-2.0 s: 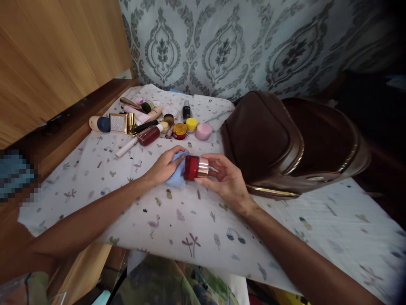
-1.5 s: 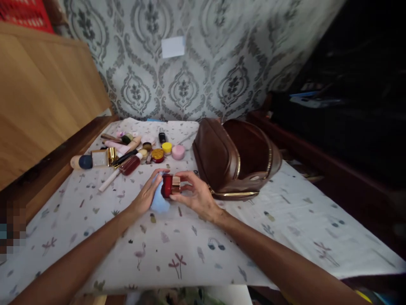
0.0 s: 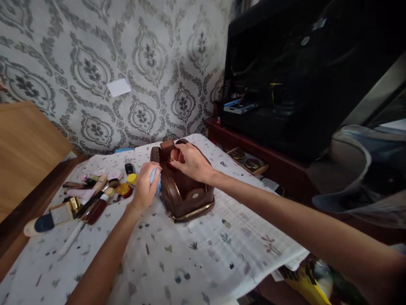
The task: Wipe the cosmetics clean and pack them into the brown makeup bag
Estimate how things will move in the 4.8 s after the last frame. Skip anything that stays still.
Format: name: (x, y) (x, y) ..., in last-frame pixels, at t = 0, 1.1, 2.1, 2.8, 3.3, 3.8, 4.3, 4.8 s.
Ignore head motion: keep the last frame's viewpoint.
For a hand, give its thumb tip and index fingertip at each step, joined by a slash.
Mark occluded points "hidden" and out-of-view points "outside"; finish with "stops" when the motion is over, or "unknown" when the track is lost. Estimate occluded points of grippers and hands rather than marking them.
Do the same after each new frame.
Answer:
red bottle with silver cap: (176, 156) (168, 162) hidden hidden hidden hidden hidden hidden
light blue cloth: (155, 179) (154, 183) (153, 187) (129, 226) (128, 211) (127, 207) (126, 201) (126, 187)
left hand: (158, 170)/(162, 173) (154, 172)/(160, 175) (153, 175)/(159, 171) (125, 208)/(128, 207) (119, 196)/(123, 186) (124, 193)/(125, 187) (118, 187)/(122, 184) (126, 169)/(122, 171)

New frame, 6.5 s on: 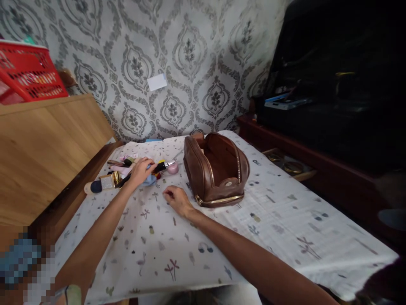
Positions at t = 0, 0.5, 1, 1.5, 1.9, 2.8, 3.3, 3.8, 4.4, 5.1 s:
light blue cloth: (149, 179) (147, 187) (144, 196) (174, 186) (168, 187) (172, 191) (159, 184) (151, 187) (159, 196) (153, 199)
black bottle with silver cap: (162, 166) (167, 188) (165, 190) (171, 190) (176, 190) (175, 198) (167, 195) (166, 197) stops
left hand: (155, 165)/(155, 165) (163, 182)/(163, 183) (139, 198)/(144, 190) (169, 190)/(172, 180) (161, 189)/(163, 188) (169, 193)/(170, 191) (157, 185)/(156, 188) (149, 185)/(154, 179) (166, 194)/(164, 197) (159, 186)/(156, 195)
right hand: (165, 195)/(162, 197) (174, 186)/(169, 178) (172, 194)/(168, 183) (173, 196)/(169, 192) (174, 195)/(170, 189) (172, 200)/(171, 198) (170, 201)/(169, 194) (170, 201)/(169, 199) (168, 204)/(170, 202) (167, 205)/(167, 199)

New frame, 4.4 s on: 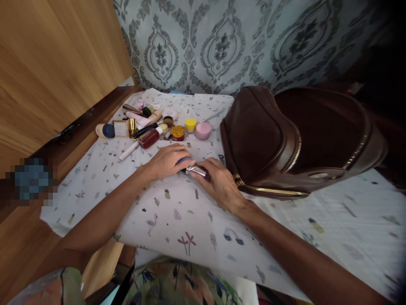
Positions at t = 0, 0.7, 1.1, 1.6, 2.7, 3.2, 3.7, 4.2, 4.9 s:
light blue cloth: (183, 160) (174, 162) (169, 163) (187, 167) (168, 167) (171, 160) (175, 158) (182, 167) (182, 174)
black bottle with silver cap: (192, 168) (188, 167) (188, 168) (192, 170) (192, 164) (193, 162) (195, 161) (207, 156) (205, 150)
left hand: (195, 161)/(187, 163) (185, 148)/(177, 158) (178, 139)/(174, 154) (196, 180)/(190, 170) (186, 171)/(178, 167) (187, 170)/(182, 161) (190, 170)/(185, 158) (197, 166)/(197, 161) (200, 173)/(193, 174)
right hand: (192, 173)/(194, 170) (192, 173)/(191, 166) (193, 172)/(193, 165) (192, 172)/(195, 167) (194, 162)/(199, 160) (195, 161)/(200, 159) (197, 160)/(203, 159) (193, 169)/(200, 161) (196, 160)/(201, 151)

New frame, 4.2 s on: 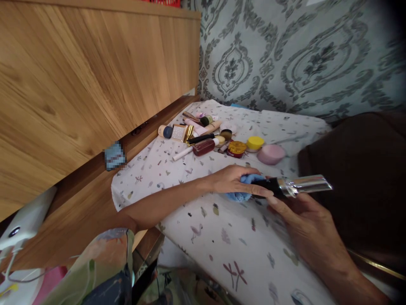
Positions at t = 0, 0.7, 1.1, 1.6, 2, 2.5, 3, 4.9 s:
light blue cloth: (244, 188) (244, 196) (243, 180) (245, 183) (248, 189) (265, 201) (271, 224) hidden
black bottle with silver cap: (285, 186) (290, 180) (285, 185) (263, 192) (270, 198) (313, 203) (352, 214) hidden
left hand: (271, 194)/(267, 188) (276, 205)/(259, 201) (265, 168)/(248, 176) (263, 166)/(256, 172) (274, 169)/(257, 178) (288, 177)/(273, 173) (314, 230)/(281, 206) unknown
right hand: (262, 196)/(268, 189) (276, 188)/(277, 179) (274, 191)/(277, 183) (253, 205)/(255, 194) (256, 207)/(259, 189) (288, 207)/(293, 179) (402, 228)/outside outside

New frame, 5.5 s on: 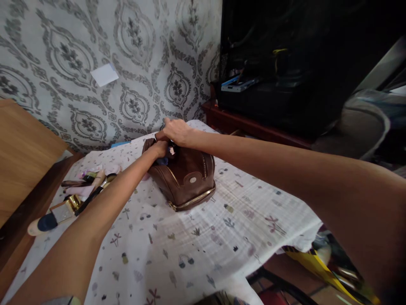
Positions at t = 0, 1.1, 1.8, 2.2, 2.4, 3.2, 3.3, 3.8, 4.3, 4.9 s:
light blue cloth: (162, 160) hidden (145, 164) (147, 195) (142, 195) (139, 198) (135, 194) (140, 197) stops
black bottle with silver cap: (172, 151) (182, 158) stops
left hand: (171, 158)/(169, 151) (181, 163)/(189, 156) (140, 156)/(142, 158) (144, 202)/(146, 194) (143, 201)/(145, 196) (128, 195)/(134, 192) (125, 188)/(130, 185) (135, 192)/(137, 191) stops
right hand: (168, 133)/(167, 135) (170, 130)/(170, 133) (166, 156)/(162, 158) (147, 218)/(142, 218) (139, 214)/(131, 202) (143, 208)/(135, 199) stops

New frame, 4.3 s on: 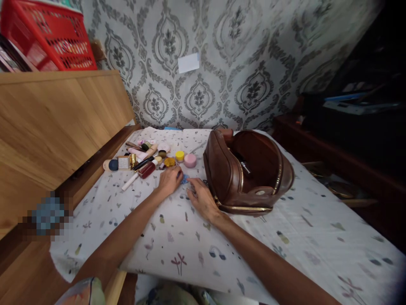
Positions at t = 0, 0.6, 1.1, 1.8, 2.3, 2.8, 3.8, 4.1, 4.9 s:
light blue cloth: (184, 179) (184, 178) (183, 179) (138, 162) (124, 167) (114, 192) (113, 199) (113, 202) (149, 209)
square foundation bottle with gold cap: (126, 163) (126, 163) (126, 163) (127, 163) (128, 163) (118, 176) (107, 191) (137, 206) (181, 210)
left hand: (181, 173)/(182, 174) (180, 171)/(181, 173) (180, 172)/(181, 174) (130, 158)/(131, 149) (120, 166)/(126, 161) (114, 180)/(121, 169) (105, 194)/(105, 193) (133, 207)/(133, 208) (145, 214)/(152, 207)
right hand: (189, 189)/(183, 180) (189, 189)/(183, 181) (188, 190)/(183, 182) (188, 190)/(184, 183) (187, 190)/(183, 186) (187, 191)/(183, 188) (187, 192)/(182, 191) (187, 192)/(181, 191) (179, 228)/(173, 193)

